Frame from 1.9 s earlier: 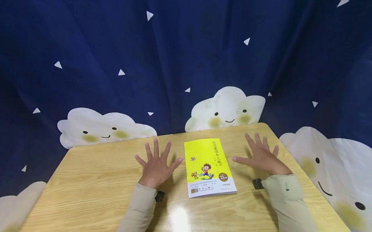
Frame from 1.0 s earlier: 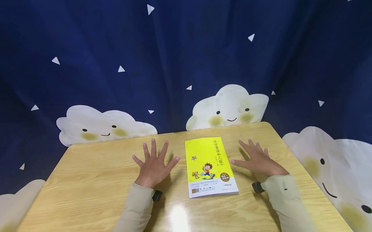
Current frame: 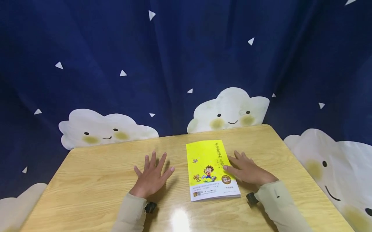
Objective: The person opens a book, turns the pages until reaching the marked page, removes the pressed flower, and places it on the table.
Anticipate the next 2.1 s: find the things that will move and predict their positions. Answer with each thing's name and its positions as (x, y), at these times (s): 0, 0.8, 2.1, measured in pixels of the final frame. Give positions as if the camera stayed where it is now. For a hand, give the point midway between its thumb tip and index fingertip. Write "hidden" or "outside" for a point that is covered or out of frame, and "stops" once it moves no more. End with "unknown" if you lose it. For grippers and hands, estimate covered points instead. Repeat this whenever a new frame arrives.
yellow children's book: (212, 169) (211, 167) (191, 169)
left hand: (171, 160) (157, 156) (145, 154)
right hand: (227, 160) (229, 154) (183, 188)

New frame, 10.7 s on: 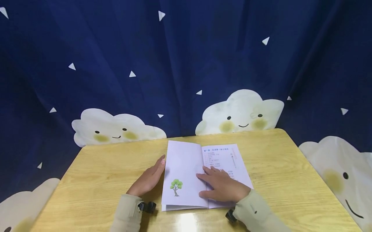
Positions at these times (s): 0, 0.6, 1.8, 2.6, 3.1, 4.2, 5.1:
left hand: (166, 158) (175, 162) (189, 184) stops
right hand: (200, 183) (198, 185) (198, 185) (221, 158) (225, 160) stops

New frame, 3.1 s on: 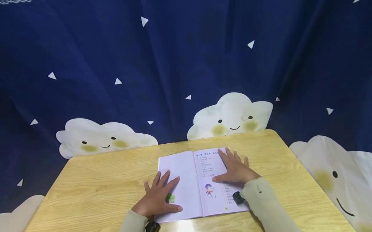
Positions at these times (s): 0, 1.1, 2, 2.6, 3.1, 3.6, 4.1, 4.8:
right hand: (217, 164) (218, 163) (217, 163) (217, 164) (218, 158) (228, 149) (234, 146) (230, 147)

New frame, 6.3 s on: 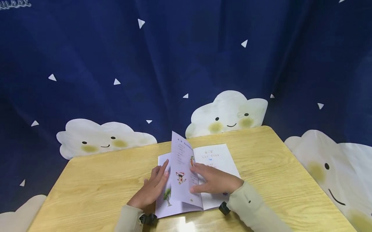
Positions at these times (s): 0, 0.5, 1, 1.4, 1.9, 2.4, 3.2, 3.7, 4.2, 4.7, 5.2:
left hand: (169, 166) (158, 160) (160, 161) (168, 167) (179, 185) (182, 189) stops
right hand: (192, 177) (188, 182) (185, 184) (185, 185) (185, 185) (192, 175) (219, 161) (219, 163) stops

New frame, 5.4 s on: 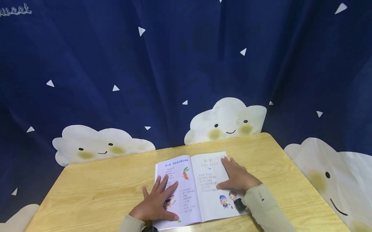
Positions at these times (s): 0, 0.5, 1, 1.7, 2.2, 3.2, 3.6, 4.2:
right hand: (220, 171) (219, 170) (217, 164) (227, 151) (228, 153) (214, 169) (200, 180) (189, 185)

